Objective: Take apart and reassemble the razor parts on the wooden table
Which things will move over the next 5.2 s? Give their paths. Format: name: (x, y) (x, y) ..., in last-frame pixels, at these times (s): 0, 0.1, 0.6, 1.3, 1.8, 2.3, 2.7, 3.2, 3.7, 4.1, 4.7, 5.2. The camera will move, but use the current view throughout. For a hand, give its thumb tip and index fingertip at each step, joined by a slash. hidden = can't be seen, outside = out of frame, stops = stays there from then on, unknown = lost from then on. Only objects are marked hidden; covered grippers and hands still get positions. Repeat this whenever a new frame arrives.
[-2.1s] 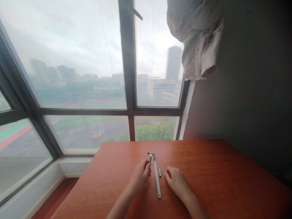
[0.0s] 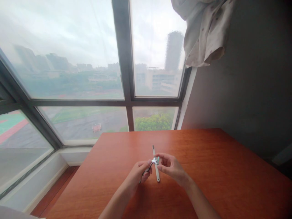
silver and black razor handle: (147, 170) (147, 170) (145, 167) (146, 168) (145, 168) (145, 167) (145, 167) (144, 166) (144, 164) (144, 161) stops
teal and black razor cartridge: (156, 161) (157, 160) (164, 154) (194, 165) stops
pale toothbrush with dark bristles: (156, 166) (156, 166) (156, 166) (156, 166) (156, 166) (156, 166) (156, 166) (157, 163) (159, 162) (164, 156) (160, 158) (161, 157)
left hand: (151, 159)/(151, 173) (150, 159)/(152, 173) (147, 156)/(150, 169) (149, 157)/(151, 169) (148, 157)/(150, 169) (146, 156)/(151, 168) (147, 157)/(148, 170) (145, 155)/(148, 167) (148, 158)/(148, 162) (147, 155)/(149, 155) stops
right hand: (157, 167)/(154, 158) (158, 166)/(155, 157) (164, 158)/(162, 150) (199, 170)/(190, 162) (199, 168)/(189, 158) (163, 161)/(160, 163) (159, 162)/(161, 168) (157, 166)/(160, 168) (161, 166)/(161, 167) (163, 158)/(160, 162) (160, 157)/(155, 158) (160, 156)/(156, 160)

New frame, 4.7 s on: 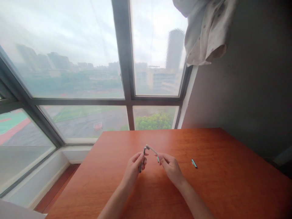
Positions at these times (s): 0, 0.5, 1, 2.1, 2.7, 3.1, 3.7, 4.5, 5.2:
right hand: (160, 156)/(155, 157) (160, 155)/(156, 159) (160, 155)/(156, 159) (162, 154)/(161, 161) (161, 154)/(159, 161) (159, 156)/(155, 158) (161, 155)/(156, 158) stops

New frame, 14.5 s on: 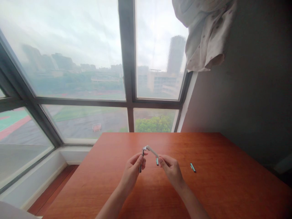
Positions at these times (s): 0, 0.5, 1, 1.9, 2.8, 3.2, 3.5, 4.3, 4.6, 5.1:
right hand: (160, 159)/(157, 165) (161, 158)/(156, 161) (160, 159)/(156, 164) (160, 159)/(156, 162) (161, 158)/(157, 161) (159, 158)/(157, 161) (160, 158)/(156, 160) (161, 159)/(157, 159) stops

